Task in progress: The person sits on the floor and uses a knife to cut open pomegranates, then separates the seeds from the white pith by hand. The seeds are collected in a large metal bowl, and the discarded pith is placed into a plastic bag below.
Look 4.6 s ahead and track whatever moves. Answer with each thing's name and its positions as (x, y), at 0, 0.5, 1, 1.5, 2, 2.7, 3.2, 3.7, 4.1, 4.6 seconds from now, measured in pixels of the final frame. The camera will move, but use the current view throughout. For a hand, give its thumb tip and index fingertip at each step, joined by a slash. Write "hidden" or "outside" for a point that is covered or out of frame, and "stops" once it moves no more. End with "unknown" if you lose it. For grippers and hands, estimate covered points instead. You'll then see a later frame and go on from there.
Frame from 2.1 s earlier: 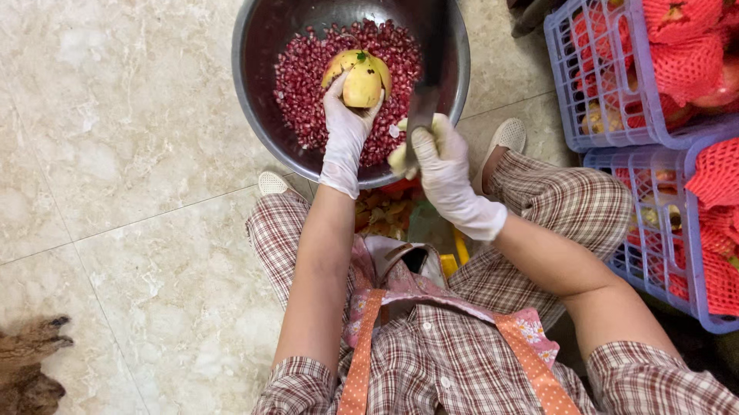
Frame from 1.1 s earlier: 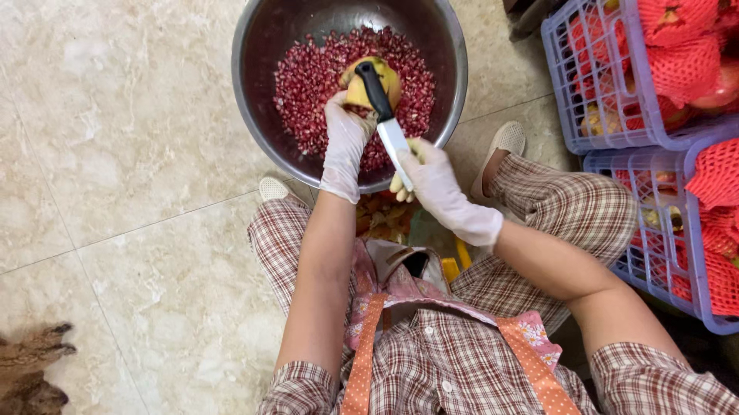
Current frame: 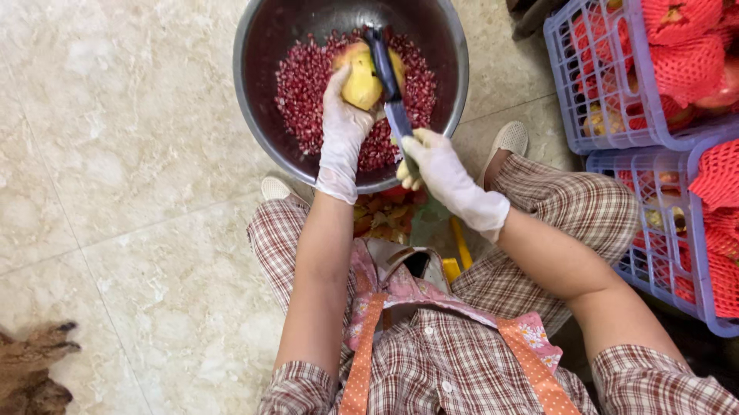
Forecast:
yellow pomegranate rind: (366, 74) (349, 78) (347, 80) (353, 81) (352, 79) (289, 44) (345, 89) (291, 58) (338, 83) (333, 87)
black-handled knife: (393, 98) (382, 109) (381, 94) (374, 123) (375, 114) (428, 115) (428, 115) (428, 115) (428, 115) (411, 112)
left hand: (344, 69)/(362, 58) (341, 80)/(352, 71) (333, 85)/(346, 74) (338, 85)/(349, 77) (347, 87)/(353, 74) (287, 101)/(258, 60) (316, 125)/(332, 56) (285, 97)/(283, 56) (336, 118)/(336, 87) (334, 121)/(331, 89)
right hand: (409, 128)/(403, 138) (403, 144)/(390, 150) (394, 150)/(383, 154) (388, 151)/(382, 160) (396, 137)/(389, 147) (446, 39)/(455, 28) (475, 135)/(479, 128) (523, 73)/(528, 71) (465, 46)/(467, 29) (429, 111)/(394, 107)

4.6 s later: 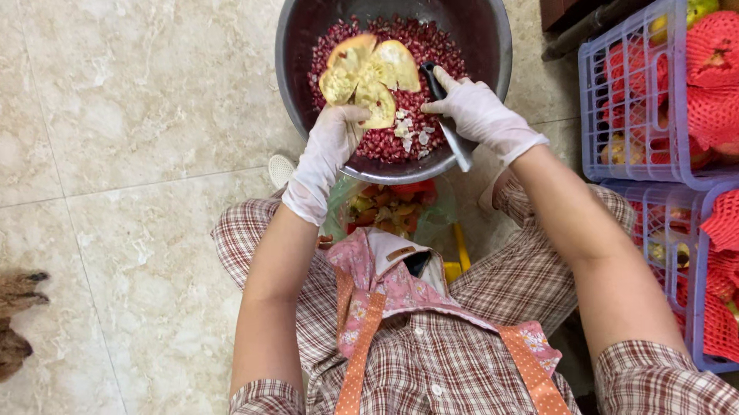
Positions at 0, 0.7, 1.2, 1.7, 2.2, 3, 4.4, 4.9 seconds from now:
yellow pomegranate rind: (367, 78) (379, 107) (389, 119) (381, 122) (381, 125) (381, 125) (374, 86) (372, 88)
black-handled knife: (446, 116) (465, 131) (450, 134) (450, 137) (449, 136) (466, 146) hidden hidden
left hand: (364, 113)/(365, 80) (368, 90)/(361, 82) (381, 98)/(383, 94) (383, 96)/(368, 90) (384, 99)/(370, 99) (378, 91)/(355, 86) (348, 73)/(350, 67) (350, 70)/(353, 72)
right hand: (459, 119)/(424, 109) (438, 111)/(439, 54) (439, 131)/(417, 80) (425, 124)/(412, 92) (420, 120)/(405, 81) (435, 93)/(429, 61) (401, 134)/(385, 105) (396, 132)/(381, 109)

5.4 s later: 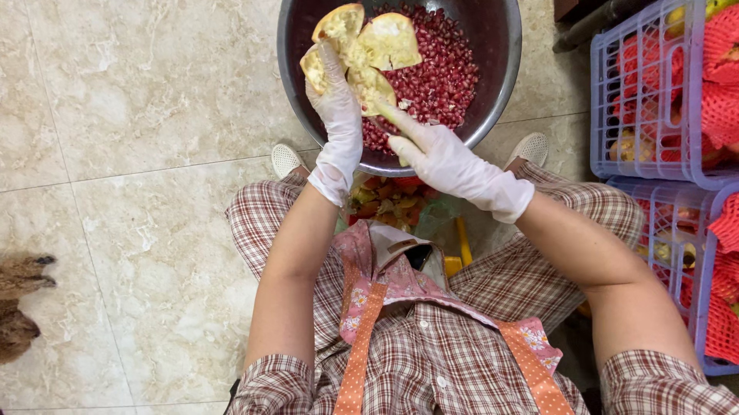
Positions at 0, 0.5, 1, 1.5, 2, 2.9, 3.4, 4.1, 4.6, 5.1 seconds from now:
yellow pomegranate rind: (359, 58) (372, 59) (391, 149) (412, 207) stops
black-handled knife: hidden (456, 185) (486, 156) (481, 145) (488, 153) (497, 151) stops
bunch of white pith scraps: (425, 131) (425, 131) (425, 131) (425, 131) (440, 121) (422, 111) (445, 104) (445, 118) (451, 122) (461, 128)
left hand: (329, 55)/(330, 45) (350, 65)/(347, 50) (369, 128)/(378, 128) (374, 188)/(368, 186) (410, 132)/(405, 90) (402, 103)/(399, 98) (423, 113)/(422, 103) (410, 112)/(419, 104) (418, 126)/(420, 124) (426, 130)/(425, 124)
right hand: (395, 141)/(380, 96) (390, 127)/(376, 95) (465, 98)/(455, 76) (457, 88)/(444, 73) (468, 97)/(451, 92) (477, 94)/(460, 106) (478, 94)/(459, 98) stops

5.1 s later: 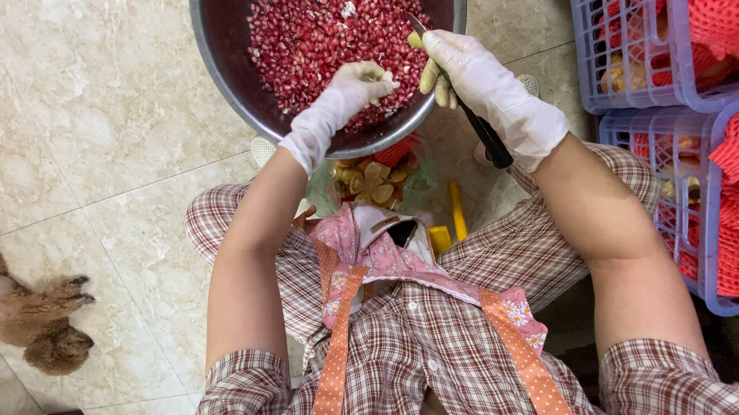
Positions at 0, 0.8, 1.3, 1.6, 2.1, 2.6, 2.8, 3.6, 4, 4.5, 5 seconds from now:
black-handled knife: (464, 104) (464, 115) (479, 92) (474, 96) (475, 84) (478, 94) (479, 95) (486, 80) (479, 83) stops
bunch of white pith scraps: (386, 83) (335, 20) (328, 8) (328, 21) (375, 172) hidden hidden hidden hidden hidden hidden
left hand: (391, 90)/(390, 83) (338, 24)/(338, 11) outside (329, 10)/outside (388, 170)/(390, 170) (392, 127)/(393, 115) (390, 100)/(393, 61) (347, 22)/(346, 17) (315, 18)/(311, 17) (296, 47)/(300, 47) (389, 46)/(390, 29)
right hand: (430, 40)/(411, 45) (420, 54)/(418, 35) (444, 22)/(431, 8) (439, 24)/(426, 12) (444, 13)/(419, 1) (445, 19)/(421, 1) (447, 22)/(424, 5) (455, 6)/outside (443, 10)/outside (442, 17)/(420, 22) (445, 15)/(421, 24)

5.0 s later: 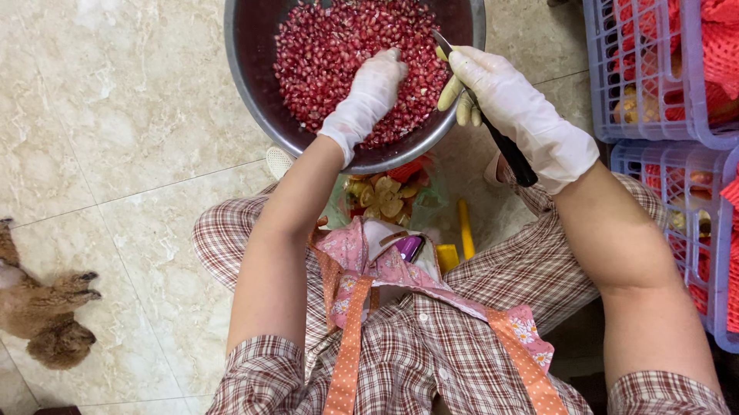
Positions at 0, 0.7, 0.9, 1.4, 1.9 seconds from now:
black-handled knife: (488, 121) (491, 122) (490, 122) (490, 118) (473, 96)
left hand: (401, 73)/(403, 58) (386, 72)/(393, 67) (408, 86)/(416, 80) (416, 92)/(411, 89) (400, 80)/(401, 75)
right hand: (457, 57)/(434, 61) (459, 57)/(439, 68) (460, 57)/(439, 63) (460, 52)/(440, 58) (438, 36)/(429, 28)

